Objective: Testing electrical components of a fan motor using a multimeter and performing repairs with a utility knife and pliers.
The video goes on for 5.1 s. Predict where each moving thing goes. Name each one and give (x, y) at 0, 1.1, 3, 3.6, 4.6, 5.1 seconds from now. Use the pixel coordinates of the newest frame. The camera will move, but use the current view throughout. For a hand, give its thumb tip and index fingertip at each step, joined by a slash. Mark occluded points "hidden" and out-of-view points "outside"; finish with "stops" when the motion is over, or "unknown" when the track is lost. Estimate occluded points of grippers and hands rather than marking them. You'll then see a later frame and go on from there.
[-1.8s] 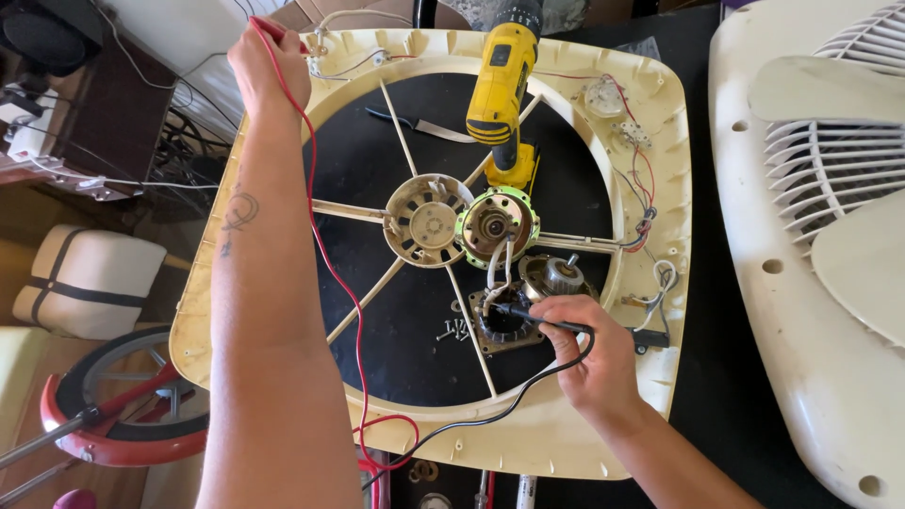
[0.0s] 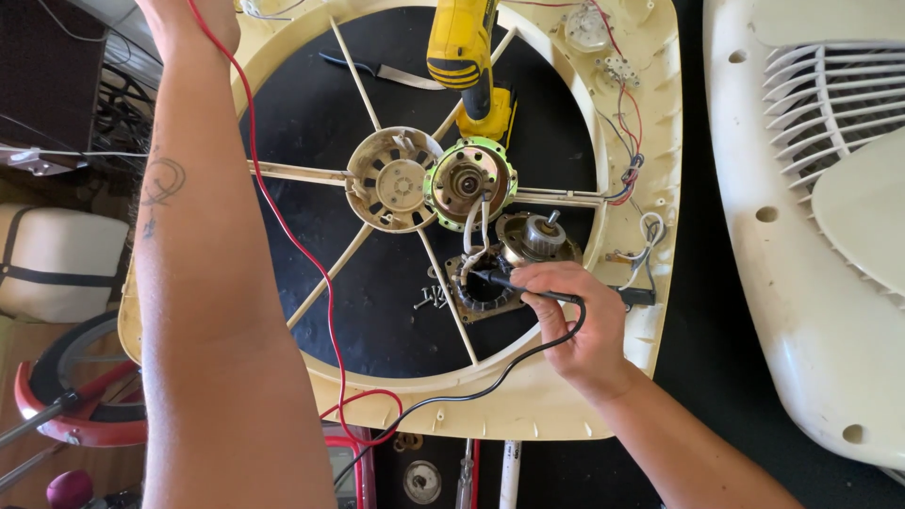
red multimeter probe: hidden hidden hidden (419, 275) (439, 295) (438, 292)
black multimeter probe: (520, 286) (521, 286) (523, 279) (530, 272) (533, 273) (538, 274)
left hand: (272, 0)/(279, 23) (225, 79)/(239, 101) unknown
right hand: (523, 288)/(525, 289) (520, 287)/(524, 287) (526, 278)/(527, 277) (533, 267)/(536, 267) stops

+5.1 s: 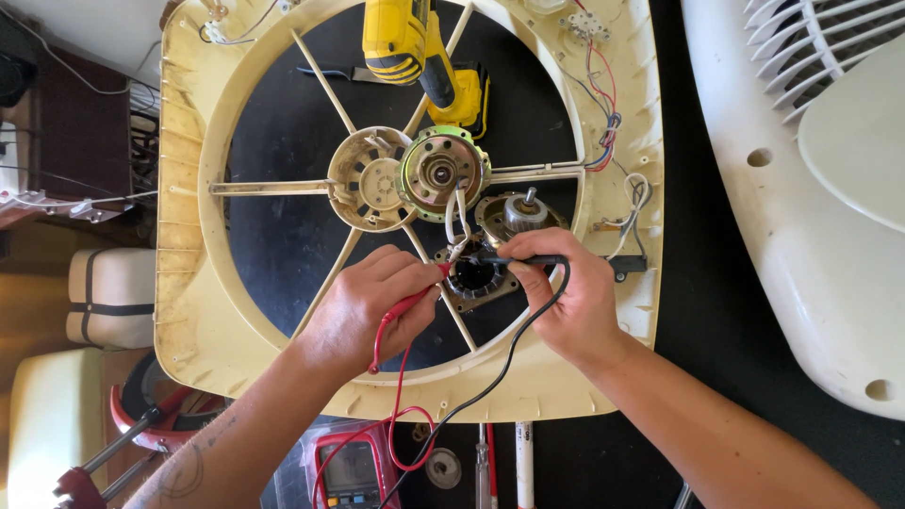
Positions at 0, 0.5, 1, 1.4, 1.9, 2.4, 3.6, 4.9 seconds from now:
red multimeter probe: (416, 291) (414, 284) (397, 269) (397, 270) (394, 269) (331, 244) (167, 21) hidden
left hand: (438, 291)/(448, 280) (434, 284)/(440, 271) (418, 265)/(420, 257) (416, 263)/(420, 256) (412, 263)/(416, 257) (362, 226)/(363, 220) (159, 9)/(187, 29) unknown

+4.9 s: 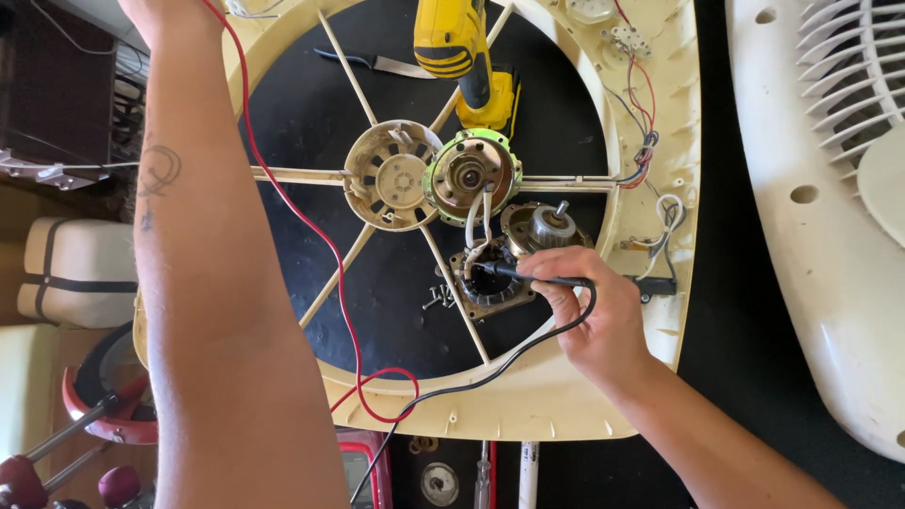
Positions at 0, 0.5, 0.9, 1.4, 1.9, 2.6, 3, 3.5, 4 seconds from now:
red multimeter probe: hidden hidden hidden (273, 130) (424, 281) (419, 281) (420, 283) (399, 254) (421, 275)
right hand: (528, 271)/(528, 277) (531, 270)/(531, 276) (532, 273)/(533, 277) (537, 287)/(539, 282) (539, 274)/(539, 275) stops

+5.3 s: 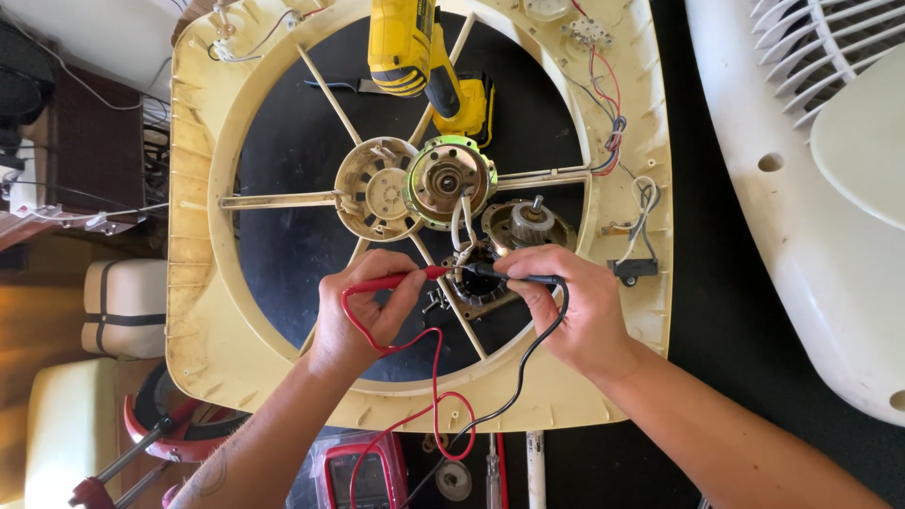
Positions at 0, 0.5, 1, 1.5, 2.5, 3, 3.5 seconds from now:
red multimeter probe: (399, 279) (399, 279) (383, 281) (366, 282) (148, 53) (155, 46) (160, 36)
left hand: (421, 270)/(415, 269) (421, 272)/(416, 271) (403, 269)/(401, 270) (384, 270)/(384, 273) (149, 36)/(155, 45) (157, 30)/(165, 42) (160, 18)/(171, 34)
right hand: (507, 271)/(507, 276) (511, 270)/(512, 276) (503, 276)/(502, 281) (500, 279)/(501, 284) (514, 290)/(505, 291) stops

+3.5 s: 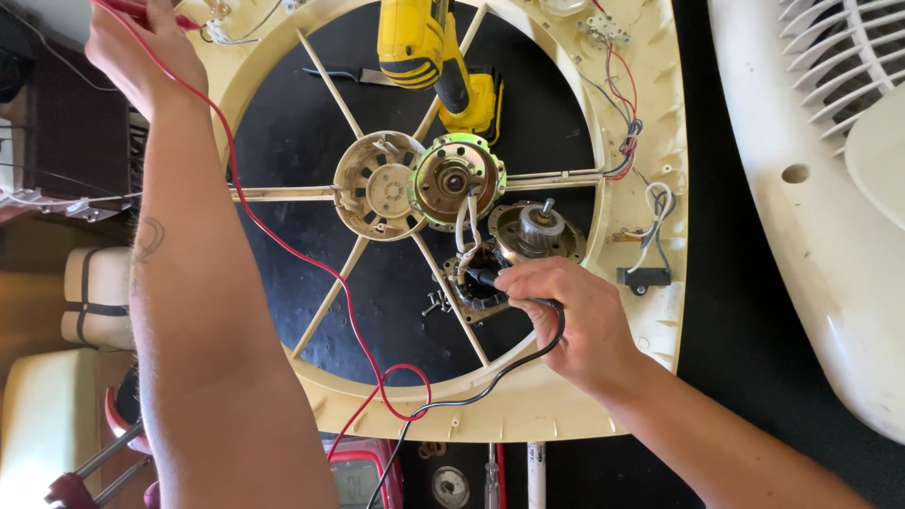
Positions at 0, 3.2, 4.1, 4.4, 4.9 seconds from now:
red multimeter probe: (149, 13) outside outside outside outside
black multimeter probe: (509, 286) (505, 303) (584, 302) (580, 300) (576, 325)
left hand: outside/(161, 11) outside outside outside outside
right hand: (523, 294)/(511, 296) (509, 305)/(502, 304) (597, 326)/(594, 317) (589, 328)/(576, 306) (569, 350)/(544, 307)

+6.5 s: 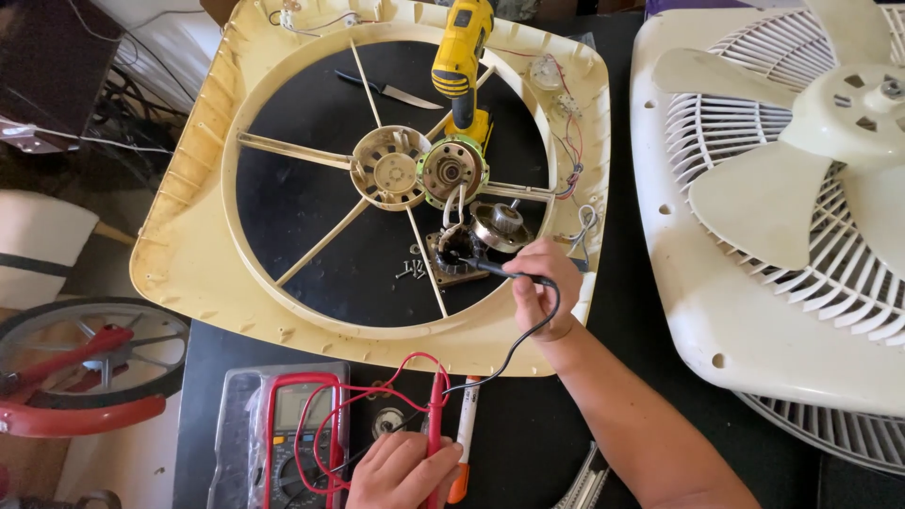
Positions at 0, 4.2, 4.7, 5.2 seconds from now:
black multimeter probe: (506, 271) (483, 268) (484, 270) (476, 271)
right hand: (521, 279)/(506, 269) (482, 274)/(474, 267) (483, 275)/(474, 268) (475, 280)/(472, 271)

